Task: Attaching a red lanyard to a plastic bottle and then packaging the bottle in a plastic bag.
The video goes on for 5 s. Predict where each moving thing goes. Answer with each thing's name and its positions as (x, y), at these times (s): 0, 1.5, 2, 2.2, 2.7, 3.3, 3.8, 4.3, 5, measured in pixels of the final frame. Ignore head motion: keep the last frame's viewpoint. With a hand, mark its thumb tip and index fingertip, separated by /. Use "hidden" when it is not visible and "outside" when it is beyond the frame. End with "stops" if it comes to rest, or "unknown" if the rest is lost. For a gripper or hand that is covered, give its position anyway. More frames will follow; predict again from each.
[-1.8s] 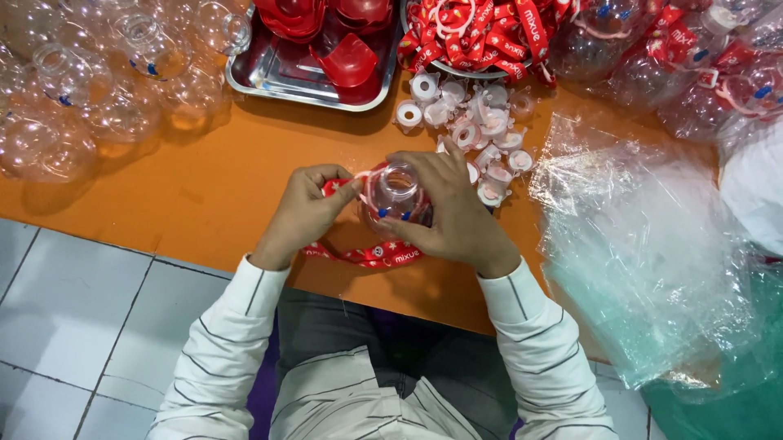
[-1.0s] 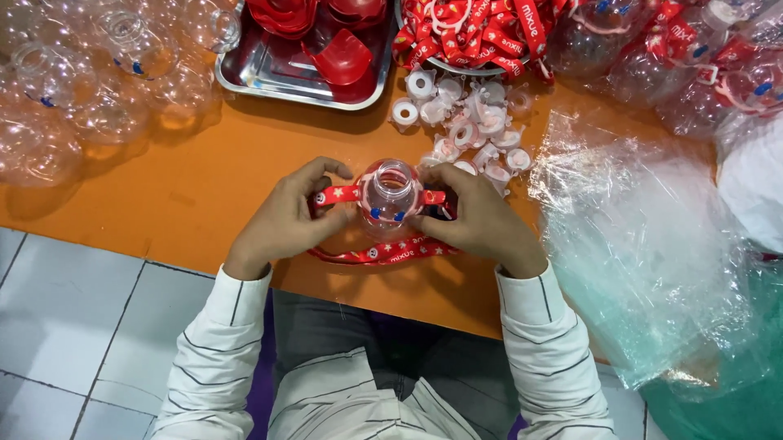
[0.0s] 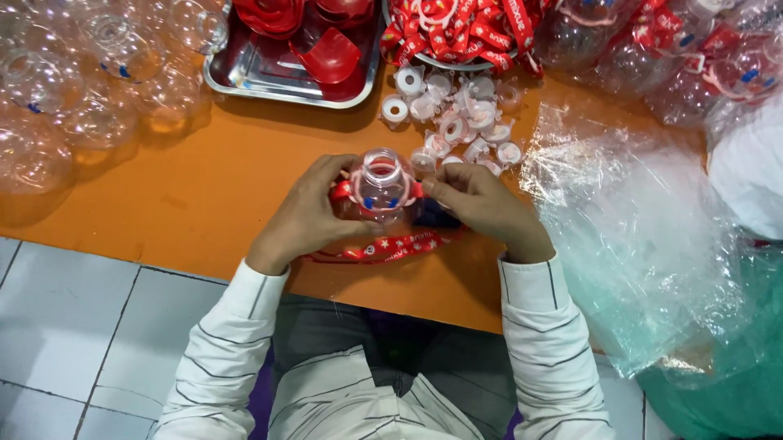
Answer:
clear plastic bottle with blue eyes and red trim: (379, 191) (387, 181) (380, 146) (374, 148) (370, 147) (376, 158) (373, 162) (378, 166) (380, 170)
red printed lanyard with pink ring: (385, 248) (400, 249) (395, 235) (391, 233) (385, 233) (375, 237) (364, 239) (369, 239) (375, 237)
white and clear crown-shaped cap: hidden hidden hidden hidden (462, 107) (401, 127) (378, 132) (381, 136) (390, 112)
left hand: (382, 237)/(363, 166) (414, 225)/(392, 136) (401, 183)/(389, 111) (399, 183)/(385, 111) (397, 179)/(380, 108) (403, 189)/(386, 122) (404, 192)/(385, 118) (409, 194)/(389, 122) (398, 200)/(394, 134)
right hand: (422, 185)/(426, 198) (473, 134)/(482, 127) (446, 141)/(458, 120) (475, 133)/(462, 94) (459, 108)/(461, 107) (406, 136)/(402, 102) (373, 152)/(380, 127) (368, 150)/(382, 107) (389, 132)/(387, 86)

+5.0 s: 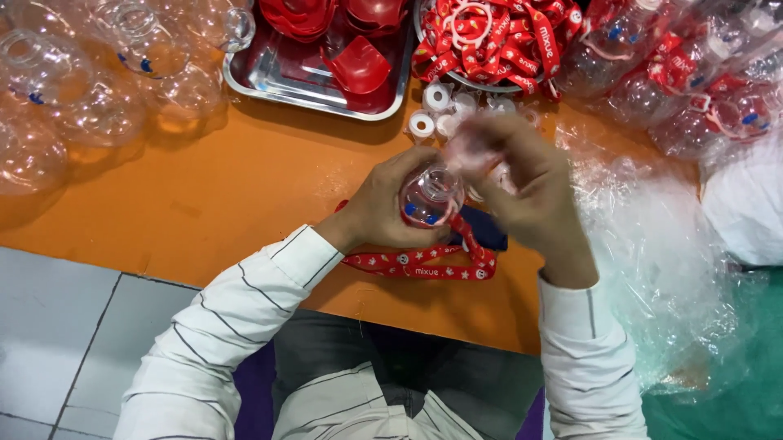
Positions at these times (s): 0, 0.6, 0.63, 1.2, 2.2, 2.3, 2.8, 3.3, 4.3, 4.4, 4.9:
red printed lanyard with pink ring: (422, 266) (430, 263) (431, 263) (441, 264) (422, 269) stops
white and clear crown-shaped cap: hidden (515, 199) (515, 199) (515, 205) (448, 181) (448, 183) (449, 188) stops
right hand: (462, 167)/(464, 122) (497, 131)/(508, 93) (506, 131)/(517, 97) (517, 200)/(520, 194) (455, 199)/(456, 186) (457, 201)/(450, 169) (448, 208)/(454, 165) (463, 227)/(442, 148) (442, 213)/(442, 175) (421, 211)/(459, 184) (456, 236)/(449, 134)

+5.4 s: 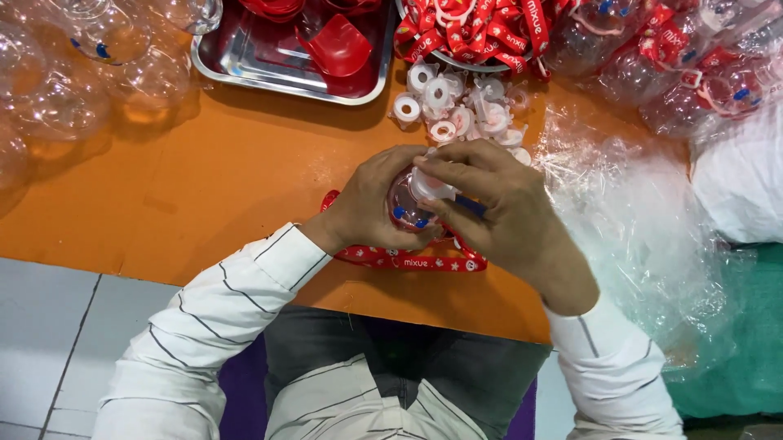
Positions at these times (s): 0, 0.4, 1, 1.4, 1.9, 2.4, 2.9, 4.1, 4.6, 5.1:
clear plastic bottle with blue eyes and red trim: (415, 200) (418, 202) (416, 205) (417, 203) (424, 202) (432, 199) (430, 226) (390, 191) (397, 143) (392, 159)
red printed lanyard with pink ring: (412, 262) (410, 264) (393, 261) (381, 260) (389, 267) (388, 266) (444, 242) (374, 303) (374, 273) (374, 269)
white and clear crown-shaped cap: (432, 181) (438, 184) (434, 181) (435, 183) (429, 180) (430, 179) (424, 162) hidden hidden hidden
left hand: (441, 232)/(435, 159) (439, 233)/(433, 158) (436, 232)/(431, 158) (438, 223)/(434, 163) (441, 230)/(435, 174) (447, 222)/(430, 162) (454, 224)/(443, 183) (367, 167)/(375, 219) (372, 118)/(377, 187) (349, 152)/(368, 137)
right hand: (427, 201)/(420, 165) (429, 216)/(441, 131) (419, 196)/(444, 153) (408, 195)/(448, 152) (418, 203)/(448, 161) (418, 203)/(455, 156) (412, 286)/(466, 187) (401, 271)/(416, 186) (406, 198)/(418, 170) (430, 201)/(444, 165)

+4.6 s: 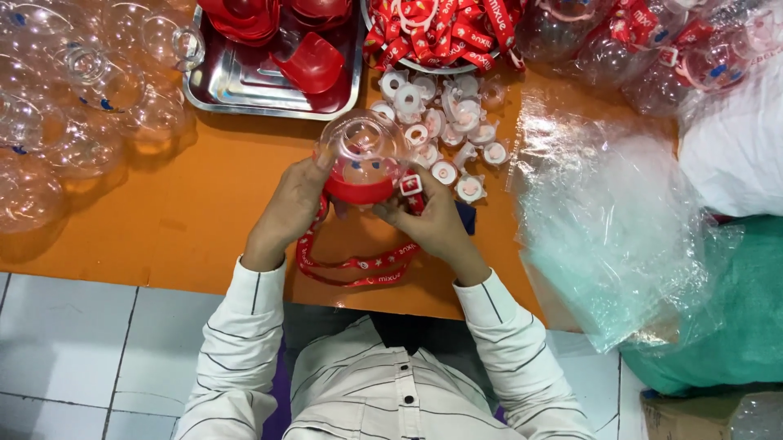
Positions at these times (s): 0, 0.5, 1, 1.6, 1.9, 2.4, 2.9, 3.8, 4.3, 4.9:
clear plastic bottle with blue eyes and red trim: (362, 159) (363, 170) (366, 169) (372, 174) (378, 176) stops
red printed lanyard with pink ring: (357, 271) (359, 264) (372, 259) (369, 259) (376, 258) (365, 263) stops
clear plastic bag: hidden hidden hidden hidden hidden (616, 231) (653, 210) (627, 232) (641, 240) (574, 273)
left hand: (331, 146)/(348, 199) (316, 174)/(340, 152) (377, 233)/(326, 141) (384, 207)/(347, 176) (392, 215)/(339, 175) (454, 300)/(450, 291) (471, 306)/(464, 303) (564, 218)/(555, 228) (591, 238)/(580, 250) (515, 254)/(514, 247)
right hand: (373, 208)/(384, 181) (398, 207)/(411, 172) (404, 207)/(417, 171) (395, 211)/(430, 168) (407, 209)/(433, 176) (587, 235)/(646, 223) (651, 239)/(645, 229) (559, 266)/(573, 258) (586, 233)/(628, 223) (675, 233)/(661, 218)

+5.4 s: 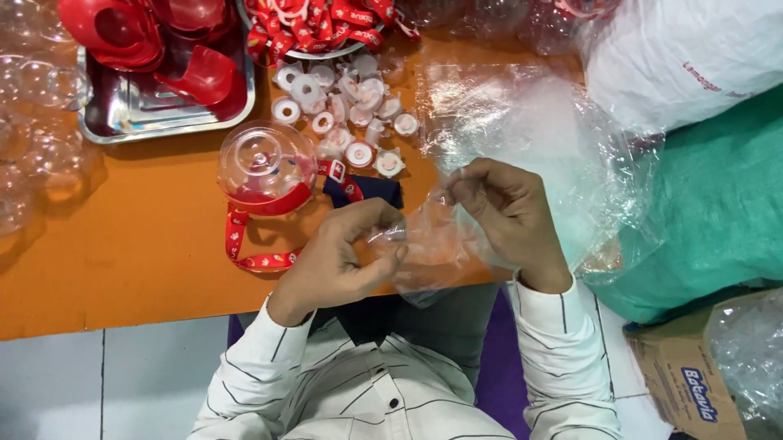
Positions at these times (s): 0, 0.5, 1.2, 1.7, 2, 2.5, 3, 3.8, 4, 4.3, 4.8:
clear plastic bag: (440, 244) (390, 247) (385, 236) (367, 225) (363, 232) (365, 242) (372, 248) (359, 276) (353, 289) (356, 279) (345, 298)
left hand: (399, 248)/(406, 233) (326, 212)/(308, 220) (356, 248)/(357, 243) (337, 240)/(337, 230) (342, 253)/(343, 247) (334, 258)/(343, 251) (343, 272)/(347, 274) (326, 324)/(327, 262) (321, 269)/(333, 273) (298, 267)/(305, 243) (223, 257)/(258, 227)
right hand: (458, 188)/(451, 183) (464, 176)/(438, 189) (511, 179)/(514, 137) (395, 180)/(392, 139) (357, 194)/(354, 193) (390, 179)/(385, 116) (417, 158)/(423, 169) (403, 220)/(397, 210) (382, 240)/(367, 230) (424, 216)/(422, 207) (413, 215)/(411, 230)

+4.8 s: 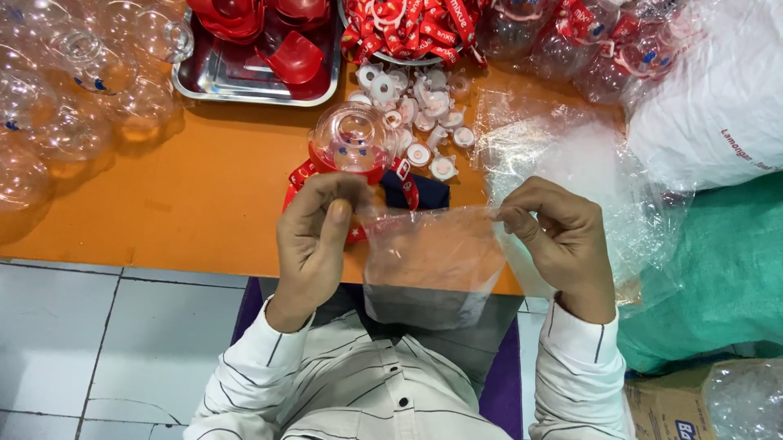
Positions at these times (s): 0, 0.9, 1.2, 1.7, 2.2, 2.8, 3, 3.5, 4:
clear plastic bag: (431, 263) (428, 253) (425, 260) (414, 285) (436, 269) (431, 226) (441, 186) (465, 174) (505, 156)
left hand: (344, 200)/(370, 184) (376, 215)/(388, 208) (380, 214)/(394, 219) (431, 252)/(430, 240) (383, 261)/(395, 255) (358, 189)/(376, 180) (372, 194)/(390, 193) (367, 240)/(398, 213) (415, 226)/(417, 222)
right hand: (499, 203)/(491, 217) (539, 195)/(515, 197) (547, 191)/(520, 195) (444, 261)/(448, 236) (615, 236)/(537, 239) (555, 198)/(449, 175) (476, 219)/(457, 206) (498, 196)/(491, 197) (519, 202)/(511, 203)

